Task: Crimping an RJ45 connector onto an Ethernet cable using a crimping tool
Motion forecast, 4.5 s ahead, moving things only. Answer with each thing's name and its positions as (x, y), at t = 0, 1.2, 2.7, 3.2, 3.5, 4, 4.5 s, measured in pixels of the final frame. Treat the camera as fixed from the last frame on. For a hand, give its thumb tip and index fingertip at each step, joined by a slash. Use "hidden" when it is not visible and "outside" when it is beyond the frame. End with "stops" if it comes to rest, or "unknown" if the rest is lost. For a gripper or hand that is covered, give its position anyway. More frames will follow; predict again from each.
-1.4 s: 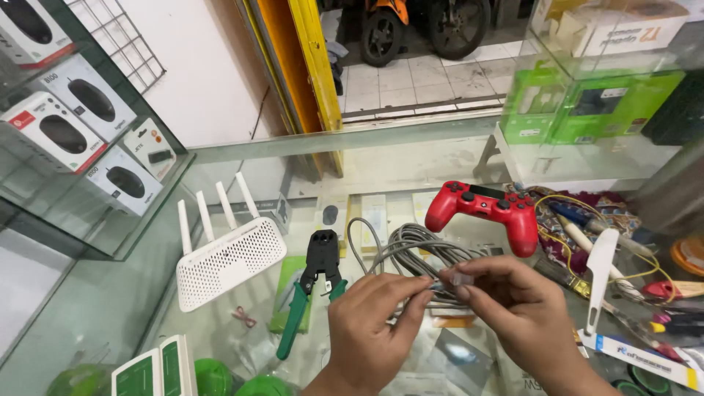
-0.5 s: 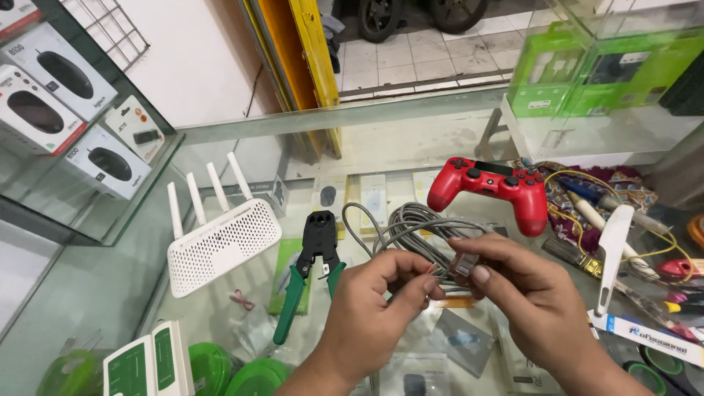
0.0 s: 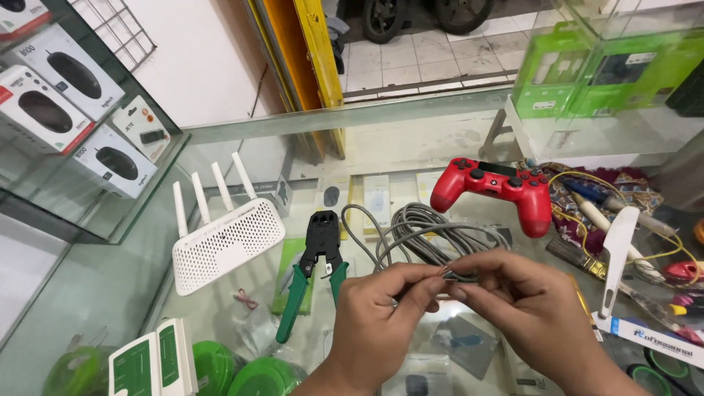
grey coiled Ethernet cable: (418, 229) (435, 228) (429, 240) (438, 244) (443, 252) (453, 259) (443, 254)
left hand: (435, 282)/(444, 274) (458, 326)/(450, 327) (453, 296)/(464, 286) (389, 390)/(423, 325) (451, 381)/(469, 356) (381, 268)/(373, 298) (425, 297)/(410, 290)
right hand: (458, 290)/(453, 272) (462, 285)/(467, 295) (480, 249)/(483, 269) (503, 225)/(494, 227) (525, 219)/(505, 227) (514, 311)/(523, 286) (524, 290)/(507, 313)

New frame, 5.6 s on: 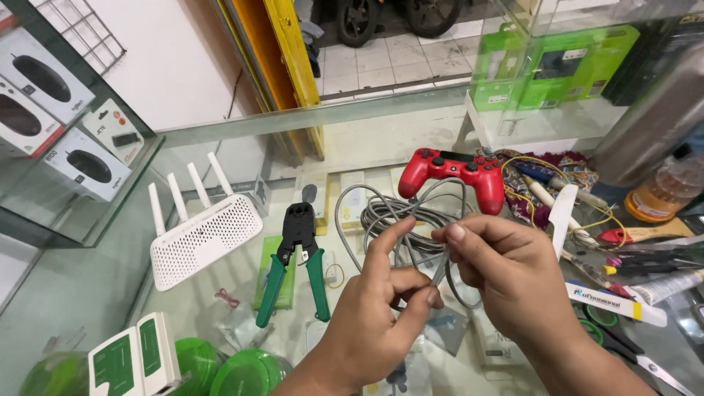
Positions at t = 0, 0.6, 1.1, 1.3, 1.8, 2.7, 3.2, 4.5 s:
grey coiled Ethernet cable: (409, 218) (409, 229) (403, 220) (407, 222) (406, 232) (401, 235) (407, 215) (417, 205)
clear RJ45 connector: hidden hidden hidden hidden hidden hidden (488, 223) (452, 242)
left hand: (431, 294)/(412, 221) (416, 295)/(403, 228) (425, 293)/(401, 286) (423, 292)/(407, 284) (412, 289)/(399, 283) (336, 186)/(354, 179) (415, 269)/(423, 250) (419, 254)/(420, 237)
right hand: (452, 229)/(436, 241) (568, 154)/(577, 182) (437, 253)/(439, 258) (448, 240)/(458, 255) (573, 150)/(571, 165) (465, 237)/(462, 212) (495, 229)/(478, 205) (467, 248)/(459, 230)

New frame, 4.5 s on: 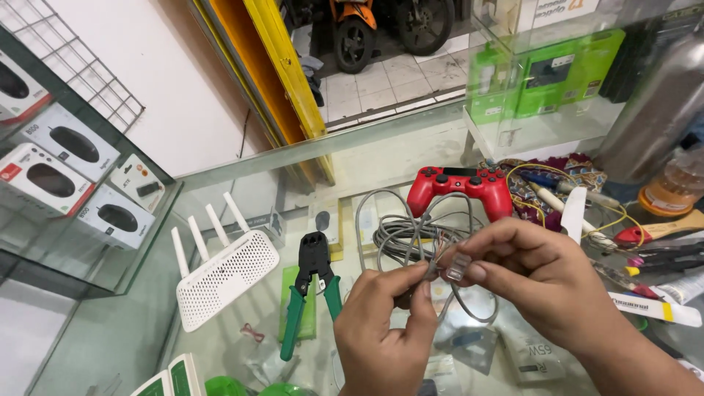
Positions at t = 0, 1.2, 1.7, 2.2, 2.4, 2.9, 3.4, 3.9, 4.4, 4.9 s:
grey coiled Ethernet cable: (416, 236) (417, 236) (417, 236) (417, 236) (416, 237) (408, 239) (407, 239) (402, 249) (412, 257) (415, 262)
clear RJ45 connector: (458, 266) (461, 266) (460, 266) (461, 266) (448, 278) (442, 290) (434, 292) hidden hidden hidden
left hand: (424, 284)/(422, 268) (442, 292)/(440, 274) (444, 293)/(441, 276) (442, 293)/(441, 275) (424, 283)/(431, 286) (427, 284)/(426, 267) (422, 284)/(419, 281) (388, 276)/(390, 273) (419, 286)/(417, 279) (473, 328)/(478, 327)
right hand: (473, 271)/(464, 253) (474, 271)/(463, 248) (473, 273)/(460, 250) (473, 273)/(460, 251) (460, 282)/(447, 260) (455, 295)/(442, 272) (449, 293)/(468, 264) (437, 333)/(431, 333) (458, 272)/(454, 273) (491, 339)/(465, 312)

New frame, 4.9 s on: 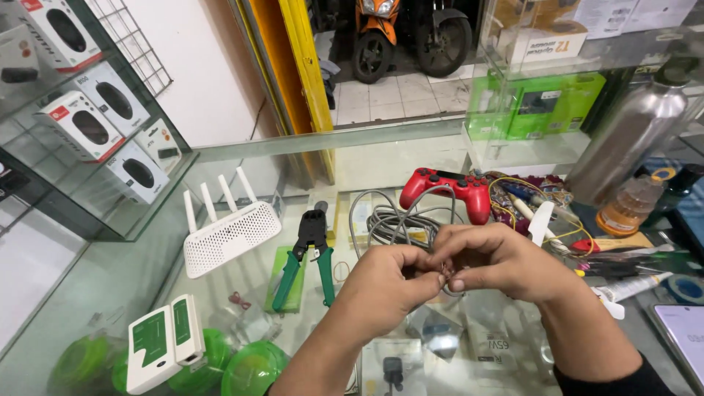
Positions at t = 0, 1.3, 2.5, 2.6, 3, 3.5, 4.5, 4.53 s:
left hand: (439, 280)/(443, 281) (404, 241)/(410, 241) (394, 263)/(408, 253) (392, 268)/(403, 257) (391, 258)/(389, 261) (389, 266)/(396, 262) (353, 243)/(358, 242) (355, 243)/(359, 243)
right hand: (451, 287)/(435, 266) (416, 245)/(409, 240) (406, 264)/(404, 276) (403, 266)/(401, 278) (402, 262)/(400, 274) (406, 266)/(408, 275) (403, 325)/(409, 320) (404, 329)/(405, 324)

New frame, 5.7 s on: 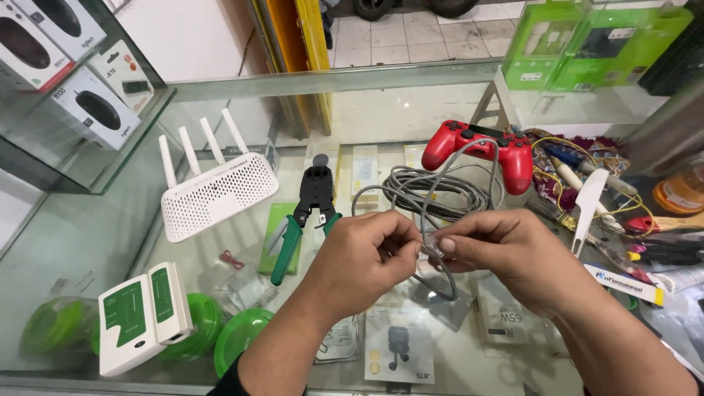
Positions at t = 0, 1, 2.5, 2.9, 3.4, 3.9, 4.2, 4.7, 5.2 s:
left hand: (414, 249)/(415, 251) (408, 245)/(409, 246) (406, 242)/(414, 235) (407, 239)/(409, 235) (408, 240)/(405, 234) (406, 234)/(403, 231) (407, 235)/(410, 229) (409, 237)/(410, 225) (398, 242)/(401, 240)
right hand: (445, 245)/(431, 243) (443, 252)/(435, 245) (436, 247)/(430, 238) (436, 250)/(431, 242) (436, 251)/(432, 241) (425, 261)/(432, 240) (430, 251)/(436, 238) stops

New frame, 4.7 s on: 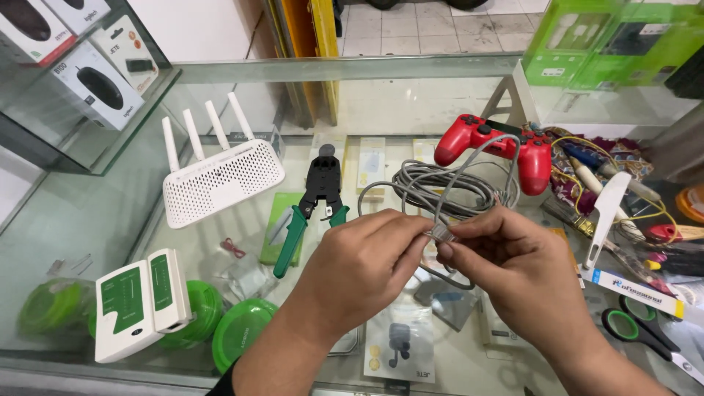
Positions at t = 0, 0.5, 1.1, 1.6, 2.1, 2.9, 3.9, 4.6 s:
grey coiled Ethernet cable: (443, 189) (443, 189) (450, 203) (460, 201) (480, 199) (472, 196) (470, 209) (479, 193)
green and black crimping tool: (320, 200) (320, 200) (320, 200) (320, 200) (320, 200) (320, 200) (323, 199) (537, 174)
left hand: (427, 237)/(429, 224) (413, 241)/(416, 239) (375, 240)/(383, 237) (403, 246)/(407, 246) (440, 244)/(438, 247) (447, 248)/(458, 248) (337, 254)/(303, 219) (466, 248)/(468, 142)
right hand: (445, 252)/(454, 241) (441, 253)/(447, 245) (459, 260)/(459, 258) (468, 265)/(457, 242) (464, 248)/(458, 247) (457, 251)/(457, 251) (508, 210)/(507, 207) (516, 212)/(522, 197)

